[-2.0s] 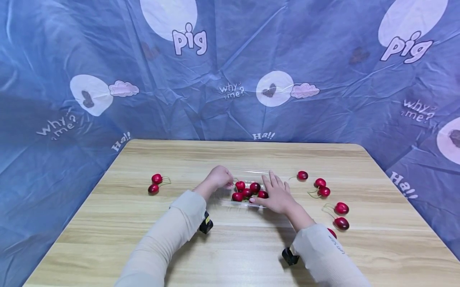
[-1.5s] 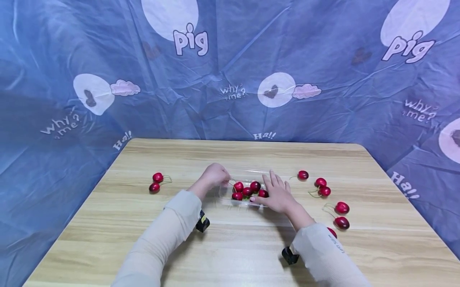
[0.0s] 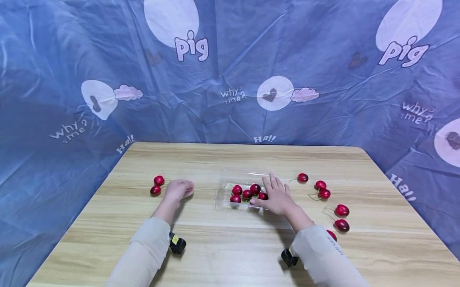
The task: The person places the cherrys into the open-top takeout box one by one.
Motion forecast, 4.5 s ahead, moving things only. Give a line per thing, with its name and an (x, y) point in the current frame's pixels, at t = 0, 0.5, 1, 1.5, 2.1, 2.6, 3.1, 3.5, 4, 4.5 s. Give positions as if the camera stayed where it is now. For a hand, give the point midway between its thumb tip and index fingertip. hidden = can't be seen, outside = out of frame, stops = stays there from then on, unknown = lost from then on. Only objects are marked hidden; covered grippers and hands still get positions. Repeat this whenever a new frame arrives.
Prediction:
pair of red cherries: (157, 186) (157, 186) (157, 186) (157, 186) (154, 184) (154, 184) (161, 181) (169, 174) (180, 168) (196, 167)
left hand: (195, 186) (183, 190) (178, 190) (177, 186) (169, 183) (169, 185) (173, 184) (179, 180) (188, 175) (202, 176)

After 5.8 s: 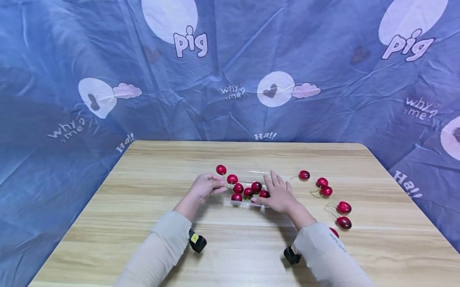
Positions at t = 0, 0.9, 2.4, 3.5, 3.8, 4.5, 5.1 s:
pair of red cherries: (227, 175) (236, 177) (241, 182) stops
left hand: (228, 183) (238, 182) (238, 184) (236, 182) (239, 184) stops

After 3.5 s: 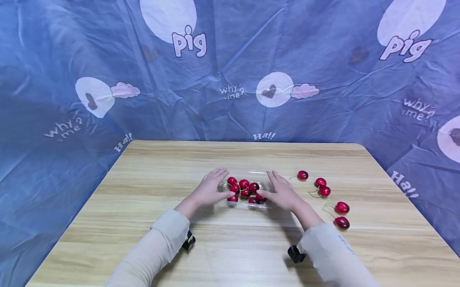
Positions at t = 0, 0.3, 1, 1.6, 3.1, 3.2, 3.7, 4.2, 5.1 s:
pair of red cherries: (327, 233) (327, 233) (327, 233) (327, 233) (322, 232) (322, 232) (321, 229) (308, 218) (288, 198)
right hand: (269, 181) (275, 182) (294, 189) (306, 199) (319, 221) (319, 221) (317, 220) (314, 210) (305, 191)

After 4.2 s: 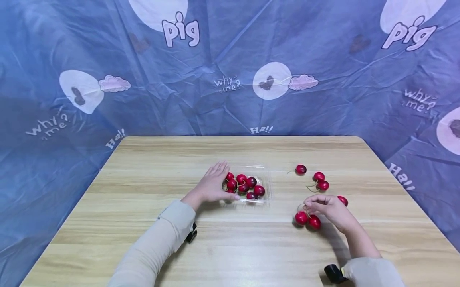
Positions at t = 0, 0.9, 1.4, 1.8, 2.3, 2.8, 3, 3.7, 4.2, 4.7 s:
pair of red cherries: (308, 220) (289, 199) (274, 190) (266, 188) (256, 185) (247, 187) (245, 186) (240, 188) (237, 188) (236, 188)
right hand: (312, 206) (303, 186) (289, 178) (280, 175) (271, 173) (260, 174) (257, 173) (253, 177) (250, 178) (249, 179)

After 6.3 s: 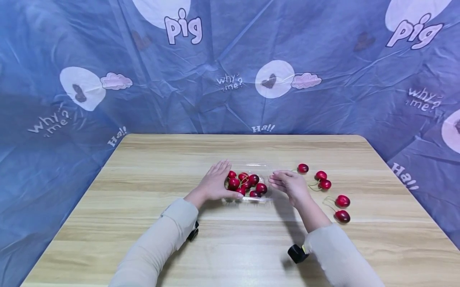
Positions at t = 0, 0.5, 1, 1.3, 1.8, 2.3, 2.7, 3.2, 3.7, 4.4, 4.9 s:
pair of red cherries: (342, 209) (342, 209) (342, 209) (342, 209) (342, 209) (343, 209) (344, 210) (345, 206) (336, 197) (320, 183) (310, 177)
right hand: (279, 174) (295, 181) (309, 189) (316, 194) (326, 198) (334, 199) (336, 199) (334, 196) (323, 192) (309, 189) (302, 187)

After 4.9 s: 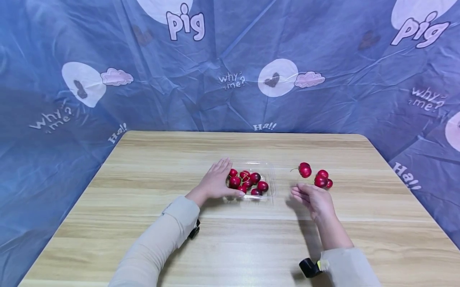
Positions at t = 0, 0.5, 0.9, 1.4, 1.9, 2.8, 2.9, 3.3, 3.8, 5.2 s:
pair of red cherries: (313, 176) (299, 169) (287, 166) (271, 167) (260, 172) (252, 183) stops
right hand: (304, 186) (297, 183) (290, 182) (284, 180) (276, 182) (270, 185) (269, 185) (266, 185) (267, 183) (291, 177)

